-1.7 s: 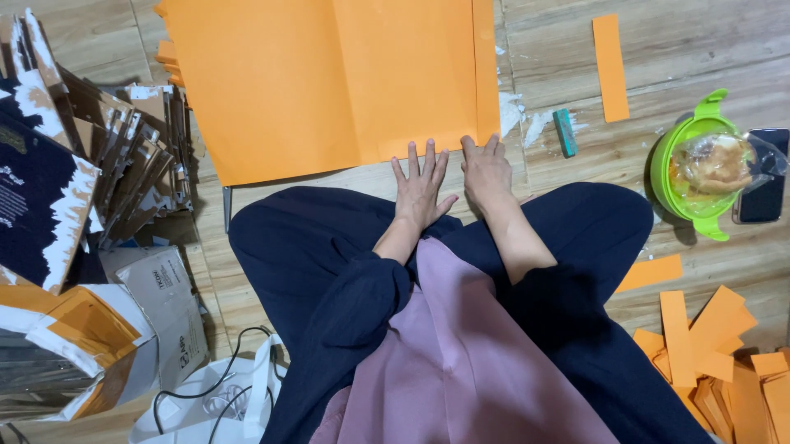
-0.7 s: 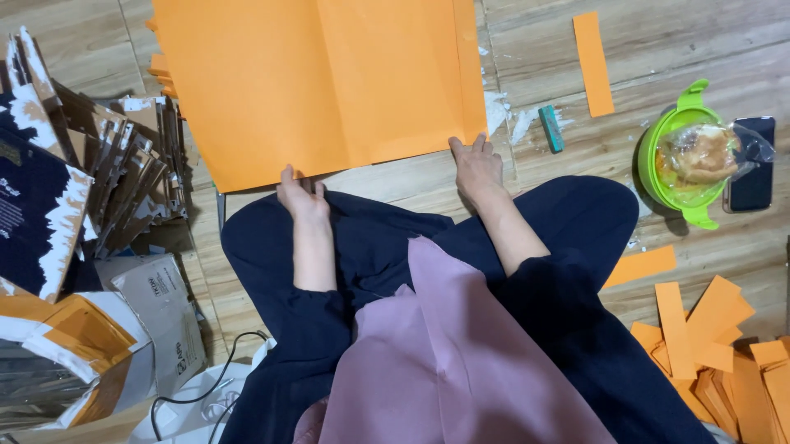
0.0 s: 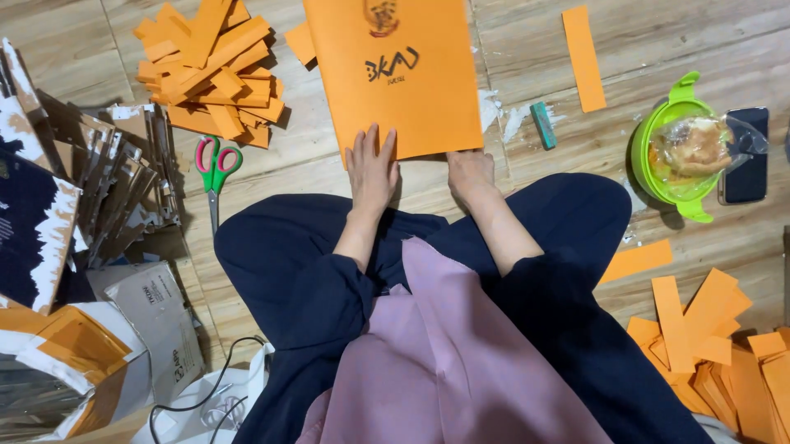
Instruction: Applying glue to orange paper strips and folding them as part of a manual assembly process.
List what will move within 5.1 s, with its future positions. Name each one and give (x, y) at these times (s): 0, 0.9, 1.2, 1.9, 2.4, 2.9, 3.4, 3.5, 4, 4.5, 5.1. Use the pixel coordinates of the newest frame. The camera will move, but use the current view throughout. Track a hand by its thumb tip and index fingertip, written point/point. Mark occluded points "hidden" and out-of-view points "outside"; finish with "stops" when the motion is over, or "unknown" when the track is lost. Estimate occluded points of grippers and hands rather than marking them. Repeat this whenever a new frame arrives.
orange printed folder: (395, 72) (393, 67) (375, 76) (318, 86) (317, 81) (318, 78) (317, 77) (330, 67) outside outside (402, 79)
long orange paper strip: hidden hidden hidden hidden hidden (407, 135) (360, 98) (293, 82) (219, 113) (228, 122) (228, 122)
left hand: (394, 164)/(395, 131) (425, 147)/(414, 115) (309, 134)/(313, 128) (267, 171)/(257, 191) (376, 171)/(352, 157) (380, 165)/(376, 161) (350, 145)/(341, 138) (303, 138)/(295, 129) (233, 153)/(210, 140) (312, 96)/(358, 78) (346, 92)/(336, 88)
right hand: (458, 164)/(450, 156) (458, 165)/(448, 150) (461, 163)/(446, 141) (459, 168)/(444, 143) (458, 164)/(446, 142) (472, 122)/(496, 113) (471, 109)/(466, 98) (497, 93)/(495, 83) (632, 66)/(631, 66) (586, 83)/(595, 57) (552, 71)/(518, 101)

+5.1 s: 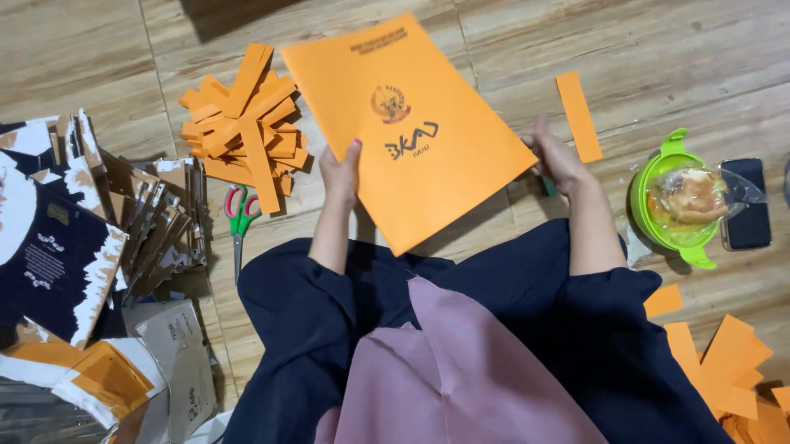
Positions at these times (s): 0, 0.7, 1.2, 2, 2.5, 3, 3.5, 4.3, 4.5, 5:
orange printed folder: (405, 130) (638, 39) (609, 45) stops
stack of orange paper strips: (344, 87) (344, 87) (344, 87) (355, 88) (352, 86) (353, 95) (371, 133) stops
small teal stapler: (548, 185) (548, 185) (548, 185) (532, 165) (536, 174) (532, 180) (511, 144) stops
left hand: (357, 141)/(348, 138) (365, 189)/(358, 167) (336, 153)/(329, 137) (334, 131)/(331, 122) (330, 116)/(329, 113) (353, 129)/(338, 92) (363, 161)/(361, 132) (364, 164)/(363, 150) stops
right hand: (537, 121)/(510, 146) (642, 102)/(645, 86) (574, 111)/(578, 110) (526, 164)/(554, 156) (530, 176)/(546, 161) (528, 182)/(542, 170) (512, 152)/(518, 139) (507, 148)/(519, 132) (506, 146)/(519, 132) (501, 146)/(513, 135)

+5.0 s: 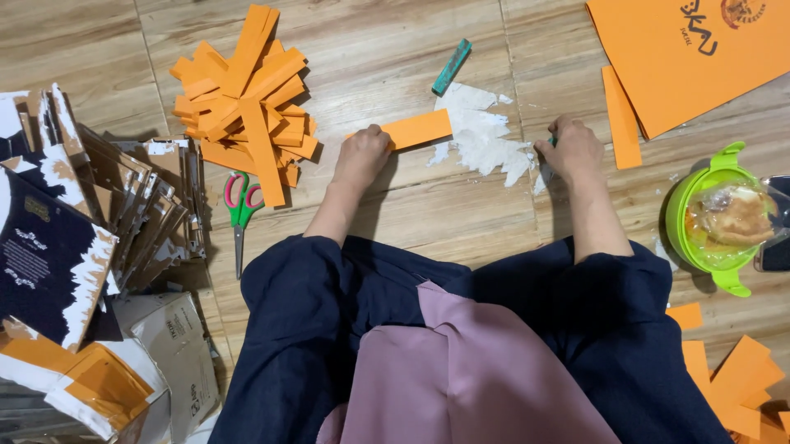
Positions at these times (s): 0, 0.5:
small teal stapler: (553, 143) (571, 154)
right hand: (540, 144)/(555, 132) (515, 118)/(491, 149)

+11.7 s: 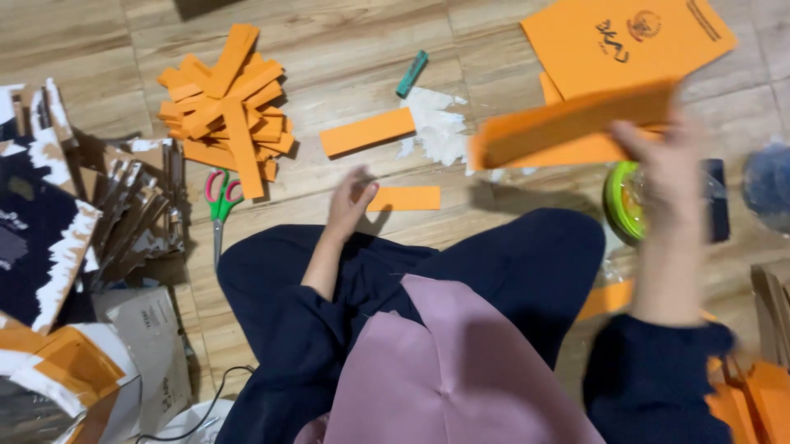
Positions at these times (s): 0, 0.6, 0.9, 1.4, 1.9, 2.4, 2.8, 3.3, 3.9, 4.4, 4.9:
thick stack of orange paper strips: (574, 126) (402, 156) (402, 163) (397, 165) (396, 165) (390, 167) (389, 169) (391, 162) (387, 155) (389, 163) (379, 152)
left hand: (371, 187)/(366, 170) (367, 167)/(360, 155) (366, 178)/(364, 161) (364, 178)/(360, 157) (364, 186)/(355, 149) (368, 180)/(370, 164) (364, 176)/(366, 165) (356, 169)/(363, 161) (345, 164)/(358, 158) (347, 178)/(357, 164) (348, 175)/(325, 146)
right hand: (620, 133)/(637, 106) (437, 146)/(451, 122) (429, 166)/(432, 146) (420, 168)/(428, 148) (418, 172)/(423, 150) (417, 169)/(410, 152) (419, 160)/(413, 153) (429, 159)/(419, 154) (432, 148)/(420, 147) (432, 156)/(418, 153) (429, 149)/(417, 145)

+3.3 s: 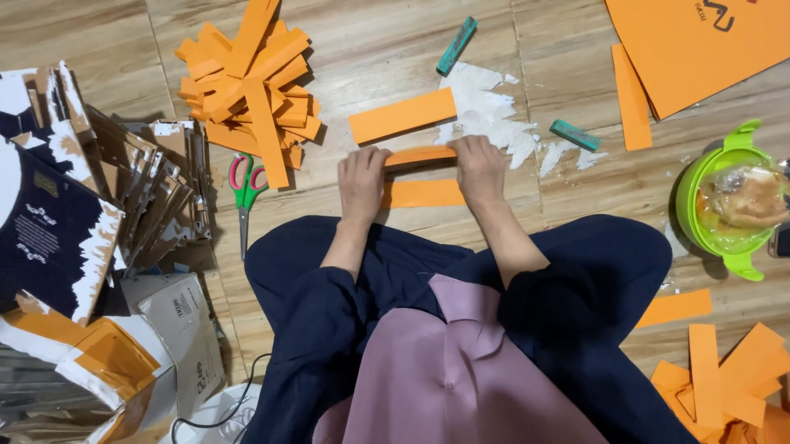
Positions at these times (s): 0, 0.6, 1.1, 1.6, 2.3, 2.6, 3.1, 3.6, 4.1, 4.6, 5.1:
thick stack of orange paper strips: (420, 155) (416, 152) (417, 157) (407, 146) (385, 65) stops
left hand: (381, 163)/(388, 155) (369, 162)/(383, 156) (370, 172)/(382, 159) (372, 171)/(346, 137) (345, 87)/(339, 61) (354, 82)/(349, 63) (365, 99)/(349, 79) (400, 208)/(393, 186) (393, 187)/(393, 182) (390, 188)/(396, 178) (404, 189)/(402, 192)
right hand: (463, 151)/(452, 146) (469, 144)/(454, 143) (466, 150)/(450, 146) (465, 142)/(451, 138) (459, 132)/(473, 99) (458, 129)/(471, 96) (446, 168)/(452, 141) (451, 210)/(457, 181) (460, 180)/(456, 166) (425, 189)/(429, 186) (428, 181)/(433, 181)

